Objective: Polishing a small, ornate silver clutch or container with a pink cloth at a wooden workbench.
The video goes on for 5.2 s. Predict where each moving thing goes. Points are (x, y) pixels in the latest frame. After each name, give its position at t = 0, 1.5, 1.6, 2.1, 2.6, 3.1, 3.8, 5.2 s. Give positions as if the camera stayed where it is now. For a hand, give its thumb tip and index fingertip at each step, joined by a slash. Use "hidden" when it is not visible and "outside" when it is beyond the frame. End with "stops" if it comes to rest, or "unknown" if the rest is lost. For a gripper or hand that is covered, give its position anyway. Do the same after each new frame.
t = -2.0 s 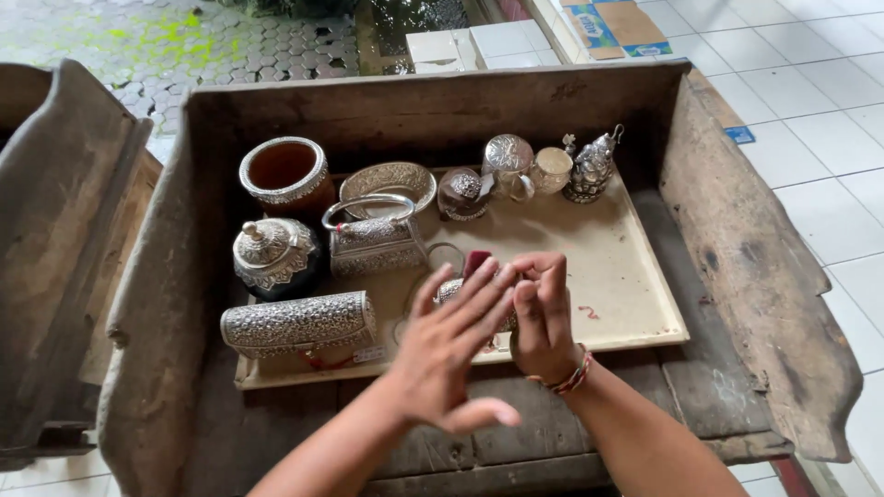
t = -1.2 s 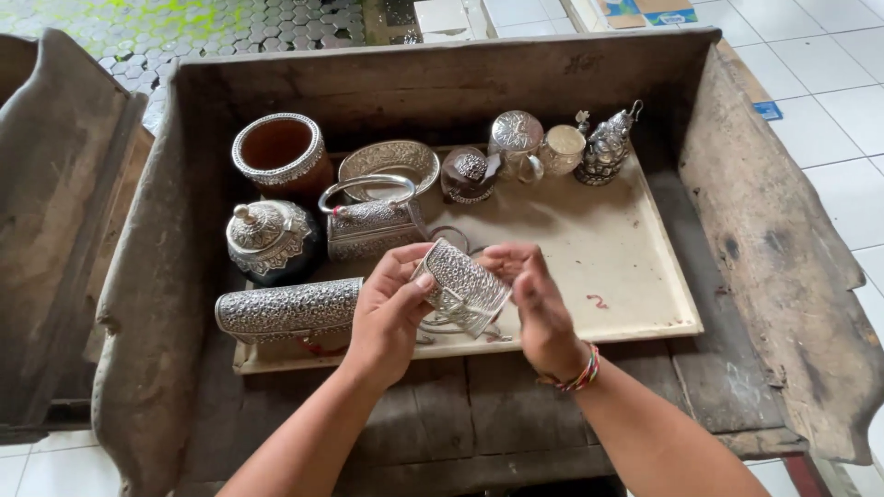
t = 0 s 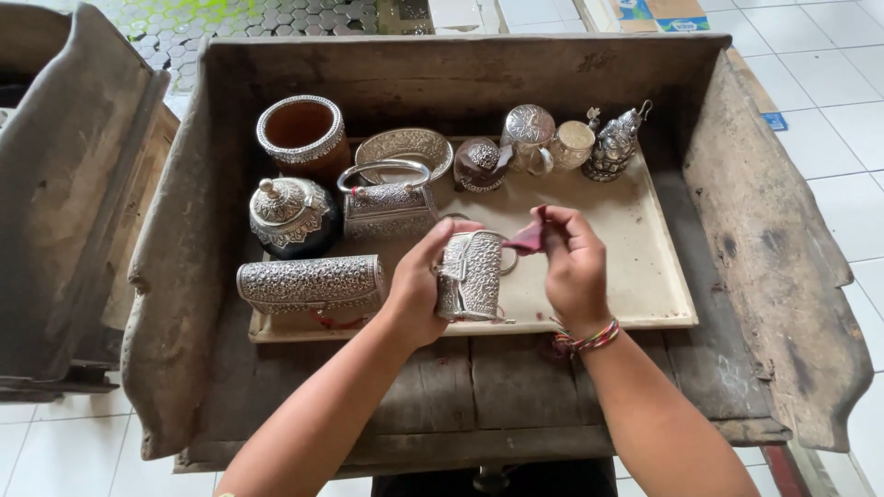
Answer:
small ornate silver clutch: (470, 276) (465, 282) (466, 283) (466, 282) (466, 271) (455, 282) (454, 286) (454, 273)
pink polishing cloth: (528, 235) (547, 234) (550, 233) (550, 233) (447, 295) (445, 249) (458, 249) (439, 283)
left hand: (447, 224)/(478, 225) (431, 251)/(448, 226) (430, 251)/(453, 231) (428, 251)/(456, 229) (440, 256)/(447, 228) (441, 259)/(444, 228) (442, 256)/(452, 230) (438, 263)/(452, 239)
right hand: (547, 225)/(536, 212) (552, 240)/(555, 230) (556, 238)/(560, 232) (548, 229)/(551, 221) (445, 338)/(438, 303) (470, 293)/(455, 263) (483, 267)/(469, 251) (455, 336)/(441, 301)

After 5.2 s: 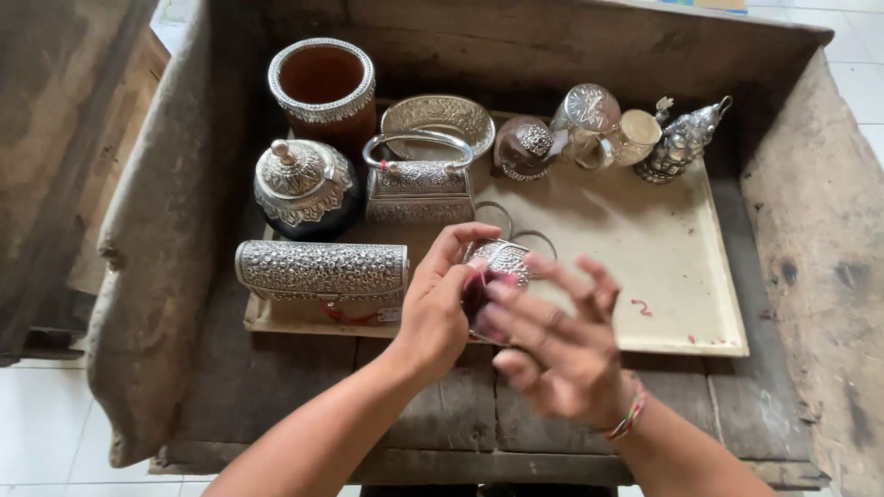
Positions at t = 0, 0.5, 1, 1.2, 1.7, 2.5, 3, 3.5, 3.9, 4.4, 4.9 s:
small ornate silver clutch: (496, 279) (495, 284) (494, 284) (486, 296) (490, 299) (494, 281) (496, 281) (494, 281) (512, 290) (521, 285) (464, 254)
pink polishing cloth: (486, 294) (493, 290) (487, 274) (498, 255) (494, 274) (483, 297) (480, 300) (484, 287) (527, 254) (553, 247) (484, 273)
left hand: (478, 264)/(497, 238) (481, 270)/(503, 243) (471, 261)/(497, 238) (469, 245)/(494, 235) (471, 239)/(504, 241) (460, 230)/(503, 230) (457, 233)/(503, 234) (460, 231)/(500, 241) (536, 350)/(521, 232) (551, 328)/(507, 234) (459, 247)/(468, 205)
right hand: (503, 362)/(485, 315) (501, 368)/(490, 317) (504, 355)/(495, 305) (523, 312)/(509, 274) (518, 323)/(508, 286) (495, 371)/(485, 325) (504, 344)/(485, 324) (517, 324)/(501, 310) (561, 293)/(541, 255) (572, 290)/(565, 273) (485, 405)/(474, 311)

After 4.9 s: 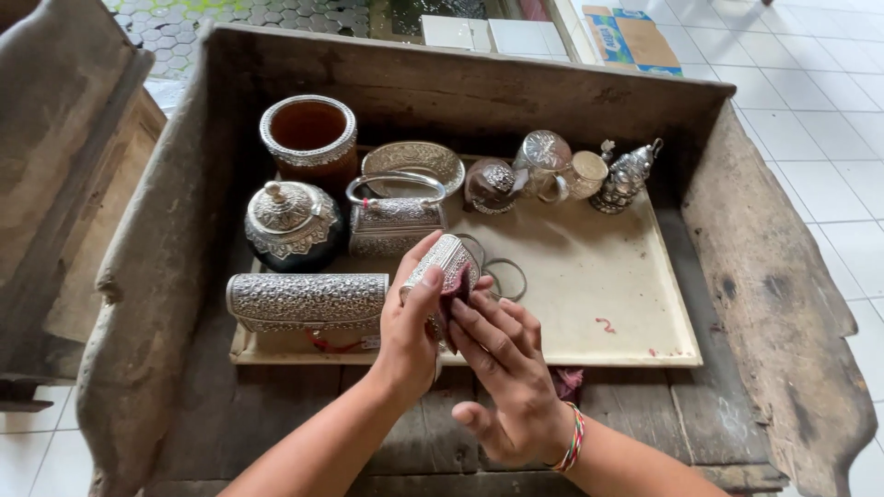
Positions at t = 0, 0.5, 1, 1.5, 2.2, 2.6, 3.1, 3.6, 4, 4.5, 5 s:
small ornate silver clutch: (441, 279) (450, 295) (446, 292) (452, 283) (445, 285) (466, 292) (468, 304) (451, 294) stops
pink polishing cloth: (459, 293) (473, 257) (469, 246) (450, 271) (453, 278) (478, 290) (471, 302) (469, 282) (453, 283) (461, 282) (469, 273)
left hand: (435, 271)/(443, 236) (469, 309)/(472, 255) (457, 302)/(456, 243) (428, 264)/(448, 259) (413, 250)/(463, 249) (437, 257)/(473, 249) (447, 291)/(480, 266) (424, 277)/(453, 268) (423, 279)/(442, 276) (427, 278)/(453, 272) (427, 277)/(457, 275)
right hand: (463, 414)/(451, 327) (479, 361)/(480, 281) (474, 337)/(476, 258) (465, 352)/(459, 293) (440, 355)/(435, 300) (475, 325)/(480, 285) (477, 344)/(466, 317) (457, 357)/(469, 296) (447, 368)/(461, 298) (452, 357)/(466, 291) (467, 333)/(476, 274)

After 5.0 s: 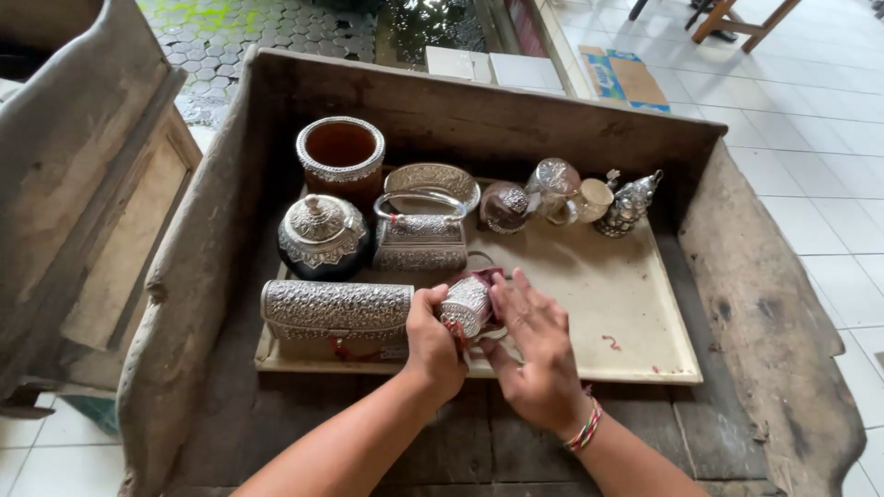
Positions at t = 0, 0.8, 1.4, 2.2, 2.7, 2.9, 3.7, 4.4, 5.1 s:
small ornate silver clutch: (467, 305) (471, 312) (484, 324) (488, 316) (497, 314) (494, 310) (486, 308) stops
pink polishing cloth: (489, 286) (489, 298) (504, 300) (504, 296) (510, 306) (512, 297) (500, 289) (505, 283) (499, 298)
left hand: (442, 291)/(471, 290) (451, 297)/(470, 276) (462, 309)/(477, 279) (481, 308)/(486, 276) (536, 351)/(491, 268) (529, 346)/(496, 269) (513, 341)/(492, 271) (508, 346)/(494, 276) (502, 349)/(494, 269)
right hand: (485, 344)/(496, 287) (513, 334)/(493, 297) (520, 340)/(520, 274) (531, 330)/(505, 290) (548, 335)/(514, 304) (542, 329)/(514, 297) (529, 321)/(501, 291) (528, 323)/(501, 290) (527, 345)/(495, 299)

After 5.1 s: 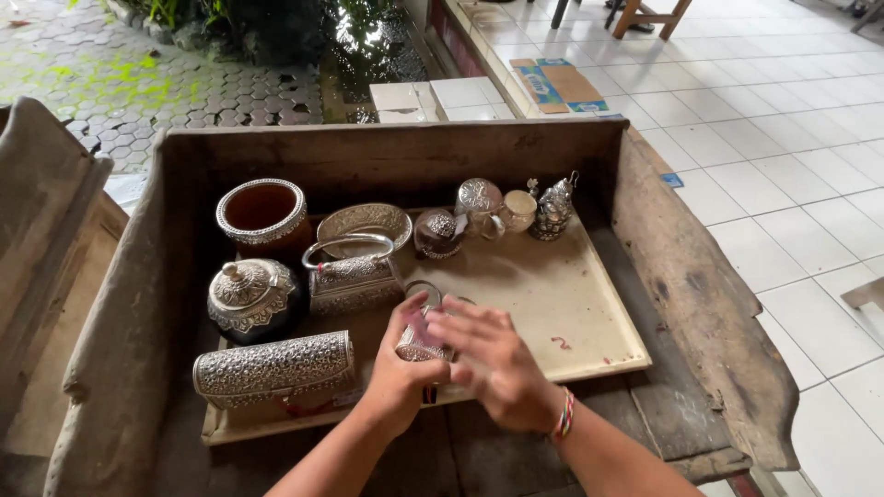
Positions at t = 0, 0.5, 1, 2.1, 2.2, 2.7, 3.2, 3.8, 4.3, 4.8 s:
pink polishing cloth: (425, 327) (425, 323) (411, 335) (430, 318) (427, 311) (414, 341) (427, 314) (424, 310) (427, 335) (417, 340)
right hand: (455, 369)/(426, 329) (455, 349)/(428, 321) (450, 391)/(418, 344) (456, 343)/(431, 314) (449, 351)/(429, 317) (453, 367)/(417, 336) (451, 347)/(429, 317) (455, 345)/(430, 315) (456, 348)/(428, 329) (452, 378)/(423, 351)

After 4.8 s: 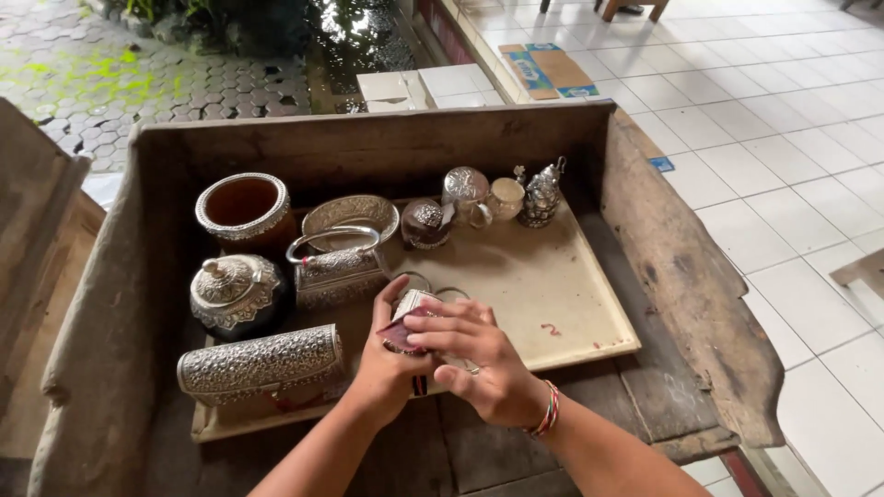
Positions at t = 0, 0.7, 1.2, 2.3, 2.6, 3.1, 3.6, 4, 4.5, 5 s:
small ornate silver clutch: (413, 319) (413, 327) (415, 320) (419, 331) (420, 332) (420, 324) (421, 335) (421, 327) (428, 332) (424, 324)
pink polishing cloth: (402, 333) (410, 313) (401, 333) (407, 304) (410, 305) (405, 340) (412, 314) (404, 349) (414, 307) (407, 340)
left hand: (439, 363)/(414, 280) (437, 368)/(414, 283) (435, 364)/(411, 280) (449, 367)/(411, 279) (446, 374)/(412, 278) (455, 366)/(453, 340) (442, 375)/(413, 278) (458, 374)/(415, 276) stops
right hand: (438, 370)/(409, 344) (443, 334)/(412, 311) (432, 365)/(403, 328) (436, 336)/(412, 304) (443, 337)/(407, 303) (447, 352)/(410, 358) (441, 343)/(410, 309) (444, 377)/(406, 339) (441, 334)/(415, 307) (443, 372)/(414, 335)

